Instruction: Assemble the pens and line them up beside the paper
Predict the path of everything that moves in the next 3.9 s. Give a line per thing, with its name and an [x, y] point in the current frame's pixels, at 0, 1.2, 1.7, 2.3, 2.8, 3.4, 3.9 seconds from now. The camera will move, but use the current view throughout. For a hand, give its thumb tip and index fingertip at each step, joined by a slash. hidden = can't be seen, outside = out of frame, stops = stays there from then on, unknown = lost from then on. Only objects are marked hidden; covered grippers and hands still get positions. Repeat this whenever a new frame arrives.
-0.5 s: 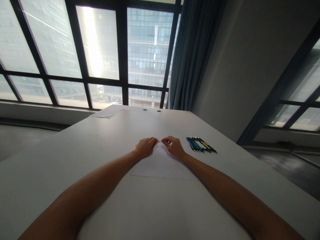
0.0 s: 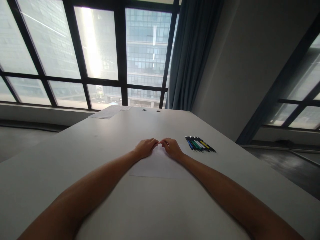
pink pen: [164, 143] [164, 143] [163, 140] [163, 141] [168, 143] [169, 144] [174, 139]
right hand: [161, 141]/[160, 145] [161, 143]/[161, 145] [167, 137]/[166, 139] [167, 145]/[158, 141] [160, 145]/[168, 147] [159, 150]/[167, 149] [171, 131]/[170, 139]

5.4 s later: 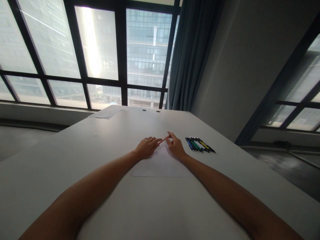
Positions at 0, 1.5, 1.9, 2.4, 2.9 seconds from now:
pink pen: [166, 139] [199, 128] [209, 143] [211, 146] [211, 146]
left hand: [158, 145]/[161, 141] [156, 148]/[160, 149] [155, 149]/[159, 149] [153, 140]/[149, 136] [155, 146]/[147, 139]
right hand: [167, 139]/[166, 132] [195, 130]/[196, 127] [202, 139]/[203, 139] [178, 135]/[178, 131] [160, 146]/[162, 141]

